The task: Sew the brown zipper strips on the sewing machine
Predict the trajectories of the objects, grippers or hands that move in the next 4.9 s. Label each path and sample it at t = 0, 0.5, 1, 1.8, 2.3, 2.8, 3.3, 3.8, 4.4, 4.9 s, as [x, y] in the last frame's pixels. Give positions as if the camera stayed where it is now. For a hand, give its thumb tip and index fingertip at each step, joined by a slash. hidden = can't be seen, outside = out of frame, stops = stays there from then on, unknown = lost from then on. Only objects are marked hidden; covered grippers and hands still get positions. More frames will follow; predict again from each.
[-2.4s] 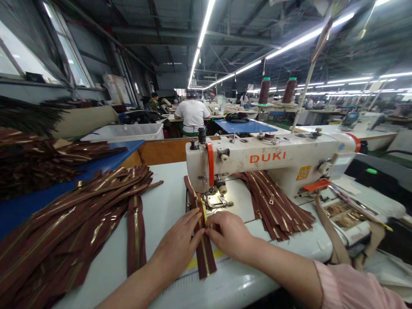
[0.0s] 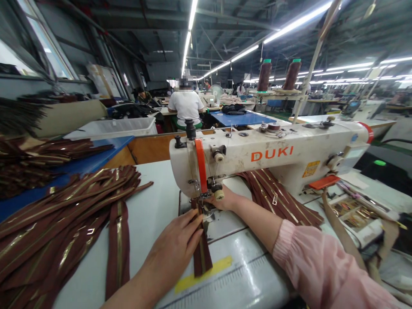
brown zipper strip with gold teeth: [198, 219] [201, 219] [202, 217] [200, 213] [200, 214] [200, 212] [201, 224] [201, 228] [201, 223] [202, 223]
left hand: [199, 228]/[203, 218] [202, 231]/[206, 218] [204, 229]/[206, 217] [206, 237]/[205, 218] [205, 237]/[205, 218] [205, 239]/[204, 219] [208, 283]/[218, 264] [207, 285]/[220, 270] [207, 279]/[220, 258] [205, 285]/[222, 264]

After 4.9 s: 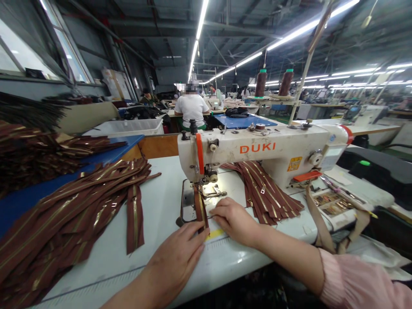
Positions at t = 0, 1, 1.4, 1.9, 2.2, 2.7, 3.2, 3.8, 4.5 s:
brown zipper strip with gold teeth: [199, 202] [198, 200] [198, 197] [198, 193] [197, 190] [197, 189] [196, 188] [187, 203] [184, 217]
left hand: [199, 244]/[213, 232] [200, 246]/[211, 230] [199, 235]/[208, 223] [201, 220]/[206, 208] [201, 219]/[202, 204] [199, 210]/[200, 200] [198, 206]/[199, 199] [182, 235]/[190, 236] [164, 265]/[186, 253]
right hand: [213, 220]/[208, 222] [206, 219]/[208, 219] [205, 210]/[208, 212] [205, 207]/[206, 209] [205, 206]/[205, 206] [205, 204]/[206, 206] [207, 204]/[208, 208] [208, 208]/[207, 214] [184, 248]/[173, 246]

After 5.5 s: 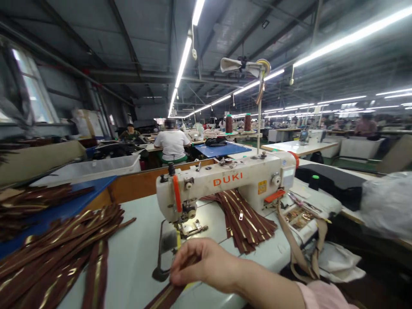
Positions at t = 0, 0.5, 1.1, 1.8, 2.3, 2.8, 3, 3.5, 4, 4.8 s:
brown zipper strip with gold teeth: [161, 300] [172, 261] [114, 308] outside outside outside outside outside outside outside
right hand: [169, 292]/[174, 274] [176, 261]/[173, 256] [186, 251]/[179, 251] [189, 249]/[186, 255] [191, 248]/[188, 253] [190, 247]/[187, 253] [190, 247]/[188, 253] [188, 248]/[186, 251] [189, 246]/[187, 252] [190, 252]/[189, 256]

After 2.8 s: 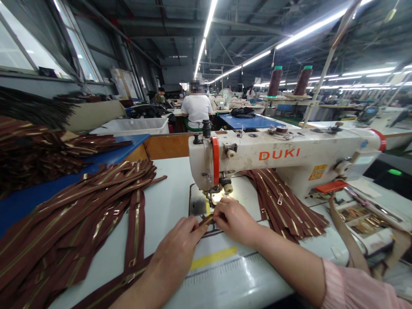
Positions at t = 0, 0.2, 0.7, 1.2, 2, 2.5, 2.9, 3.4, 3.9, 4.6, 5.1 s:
brown zipper strip with gold teeth: [133, 275] [132, 275] [212, 293] [211, 293] [214, 281] [216, 277] [213, 276] [211, 269] [211, 262] stops
left hand: [195, 234]/[209, 230] [196, 234]/[211, 231] [209, 241]/[220, 242] [207, 245]/[217, 236] [210, 227]/[217, 218] [211, 222]/[216, 212] [210, 220]/[215, 210] [208, 225]/[214, 215] [207, 223]/[214, 214] [209, 222]/[216, 212] [210, 219]/[215, 210]
right hand: [218, 217]/[215, 221] [217, 217]/[215, 221] [215, 216]/[213, 219] [216, 215]/[214, 220] [218, 222]/[216, 226] [216, 223]/[218, 228] [215, 221]/[215, 223] [214, 226]/[214, 229] [213, 228]/[216, 232] [212, 226]/[215, 230] [214, 223]/[216, 226]

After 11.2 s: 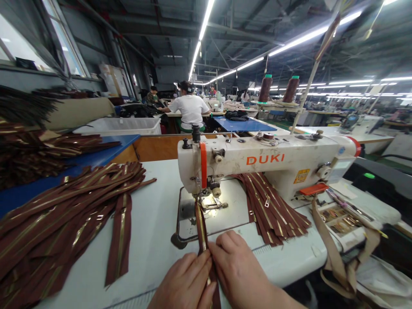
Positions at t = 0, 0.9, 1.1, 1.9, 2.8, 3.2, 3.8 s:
brown zipper strip with gold teeth: [208, 257] [207, 272] [207, 274] [207, 272] [205, 266] [203, 259] [198, 244]
left hand: [207, 282]/[218, 267] [198, 253]/[211, 248] [198, 253]/[211, 248] [197, 253]/[210, 244] [194, 254]/[209, 242] [197, 238]/[207, 227] [198, 229]/[204, 221]
right hand: [211, 260]/[207, 258] [216, 259]/[213, 259] [218, 261]/[212, 259] [214, 261]/[213, 258] [213, 257]/[211, 256] [210, 238]/[211, 240] [206, 220]/[204, 219]

